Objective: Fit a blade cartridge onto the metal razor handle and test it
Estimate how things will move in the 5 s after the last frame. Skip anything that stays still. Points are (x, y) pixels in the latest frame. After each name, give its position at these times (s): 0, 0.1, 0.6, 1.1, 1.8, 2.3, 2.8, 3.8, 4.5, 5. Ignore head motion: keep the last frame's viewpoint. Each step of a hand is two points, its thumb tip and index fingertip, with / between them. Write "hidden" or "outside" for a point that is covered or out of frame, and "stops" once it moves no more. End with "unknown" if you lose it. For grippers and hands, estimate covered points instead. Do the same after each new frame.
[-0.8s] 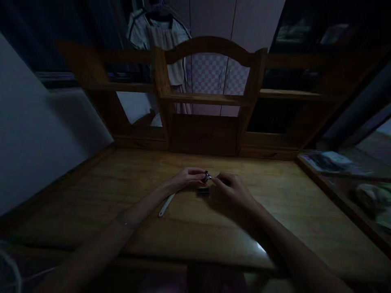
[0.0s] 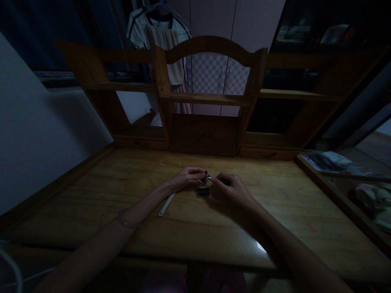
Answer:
metal razor handle: (213, 179) (213, 180) (212, 180) (212, 181) (212, 180) (212, 180) (212, 180) (212, 179) (220, 170) (240, 175)
dark blade cartridge: (206, 176) (206, 176) (205, 177) (205, 177) (205, 177) (205, 178) (205, 177) (206, 175) (213, 163) (236, 160)
white toothbrush: (169, 200) (169, 200) (169, 200) (169, 200) (169, 200) (169, 200) (169, 200) (169, 200) (169, 200) (211, 207)
left hand: (205, 175)/(208, 176) (205, 176)/(208, 176) (205, 177)/(208, 177) (205, 177)/(208, 177) (205, 177)/(209, 176) (204, 178)/(209, 177) (204, 177)/(209, 176) (206, 176)/(209, 176) (193, 164)/(194, 166) unknown
right hand: (214, 180)/(214, 185) (214, 179)/(214, 185) (214, 180)/(215, 186) (214, 180)/(214, 186) (215, 180)/(214, 185) (214, 181)/(214, 185) (215, 180)/(214, 185) (215, 179)/(215, 186) (222, 172)/(220, 174) (239, 167)/(239, 169)

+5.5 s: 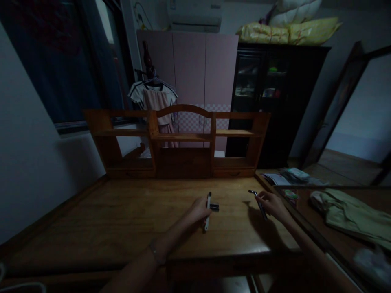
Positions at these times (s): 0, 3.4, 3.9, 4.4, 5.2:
metal razor handle: (260, 204) hidden (248, 211) (195, 208) (195, 184)
dark blade cartridge: (252, 192) hidden (242, 203) (194, 199) (187, 179)
small tray of blade cartridges: (214, 207) (214, 207) (227, 209) (184, 208) (185, 209)
white toothbrush: (208, 212) (234, 214) (230, 214) (179, 211) (170, 216)
left hand: (214, 214)/(216, 213) (163, 227)/(165, 234) (164, 226)/(168, 231) (169, 226)/(174, 229) (175, 186)/(178, 188)

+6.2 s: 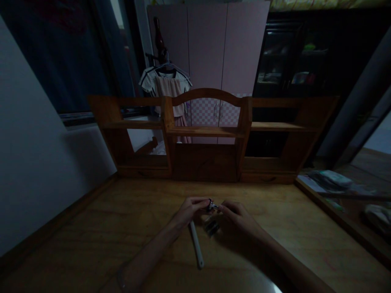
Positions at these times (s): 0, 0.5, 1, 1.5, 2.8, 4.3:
metal razor handle: (217, 208) (221, 206) (222, 209) (221, 208) (247, 196) (248, 194)
dark blade cartridge: (210, 206) (214, 203) (214, 207) (214, 207) hidden (208, 222)
white toothbrush: (195, 242) (195, 242) (195, 242) (195, 242) (195, 242) (187, 242)
right hand: (221, 206)/(220, 215) (223, 205)/(225, 215) (222, 208)/(228, 218) (222, 208)/(228, 218) (248, 189)/(241, 200) (246, 194)/(240, 190)

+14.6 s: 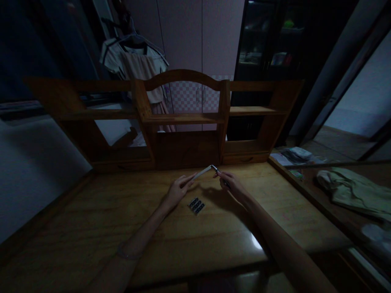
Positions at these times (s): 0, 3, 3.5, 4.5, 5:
metal razor handle: (219, 173) (232, 174) (232, 174) (221, 173) (224, 173)
dark blade cartridge: (194, 202) (194, 202) (194, 202) (194, 202) (185, 215)
small tray of blade cartridges: (197, 206) (197, 206) (197, 206) (197, 206) (186, 220)
white toothbrush: (196, 176) (219, 188) (218, 188) (193, 171) (188, 202)
right hand: (220, 173)/(215, 178) (221, 178)/(225, 179) (221, 178)/(223, 179) (217, 175)/(218, 185) (219, 175)/(220, 184)

